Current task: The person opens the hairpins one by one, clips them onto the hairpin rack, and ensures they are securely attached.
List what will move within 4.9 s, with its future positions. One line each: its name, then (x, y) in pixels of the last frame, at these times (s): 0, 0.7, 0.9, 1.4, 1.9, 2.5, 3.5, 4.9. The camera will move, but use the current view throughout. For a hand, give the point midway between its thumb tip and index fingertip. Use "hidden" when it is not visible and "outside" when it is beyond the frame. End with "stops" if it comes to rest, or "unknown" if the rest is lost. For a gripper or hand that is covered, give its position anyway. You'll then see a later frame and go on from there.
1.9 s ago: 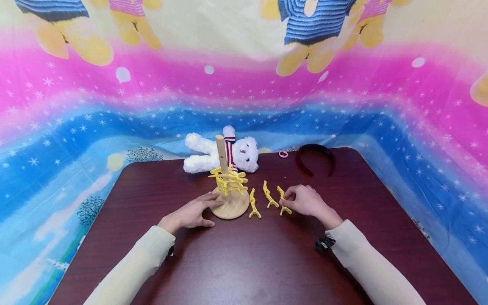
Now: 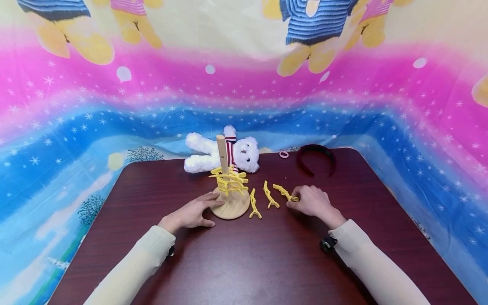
yellow hairpin: (284, 193) (279, 178) (273, 174) (261, 169) (249, 166) (237, 164) (230, 165) (228, 165)
right hand: (293, 203) (288, 186) (283, 182) (272, 176) (260, 174) (247, 172) stops

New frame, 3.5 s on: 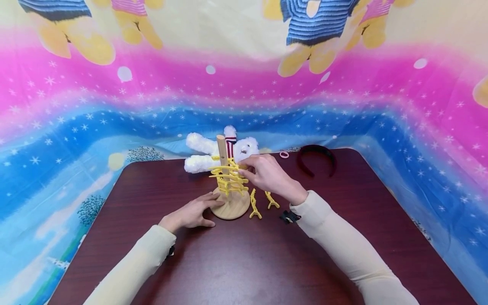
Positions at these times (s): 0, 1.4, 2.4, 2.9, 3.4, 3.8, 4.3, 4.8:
right hand: (241, 171) (245, 171) (270, 187) (273, 199) (272, 205) (274, 204) (277, 206) (278, 198)

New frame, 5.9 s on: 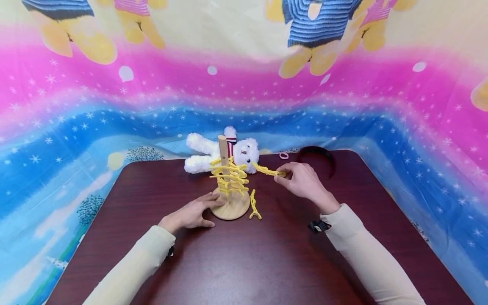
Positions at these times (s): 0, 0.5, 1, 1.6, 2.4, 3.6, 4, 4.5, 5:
yellow hairpin: (267, 171) (261, 164) (254, 162) (241, 162) (226, 159) stops
right hand: (278, 177) (275, 170) (269, 167) (256, 167) (242, 164) (241, 159) (245, 160) (258, 172) (260, 193)

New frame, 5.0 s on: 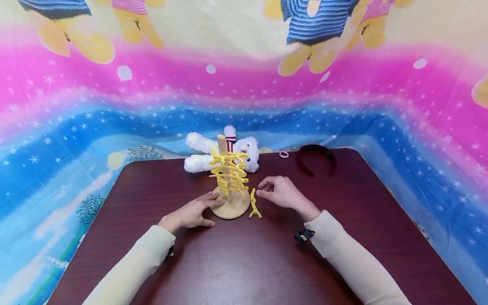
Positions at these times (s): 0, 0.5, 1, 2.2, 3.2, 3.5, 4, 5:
yellow hairpin: (254, 204) (253, 204) (253, 201) (256, 199) (261, 196) (263, 188) (265, 174) (258, 153)
right hand: (260, 192) (257, 209) (256, 214) (265, 211) (271, 201) (274, 193) (276, 180) (274, 160)

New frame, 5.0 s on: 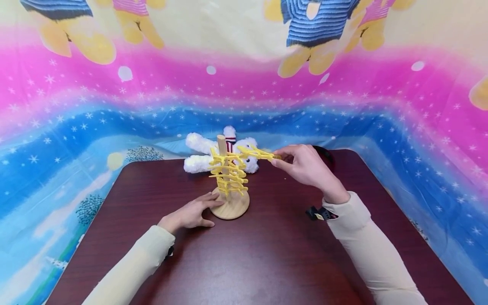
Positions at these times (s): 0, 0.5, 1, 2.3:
yellow hairpin: (258, 153) (242, 154) (231, 152) (228, 149)
right hand: (274, 161) (259, 159) (249, 157) (245, 150)

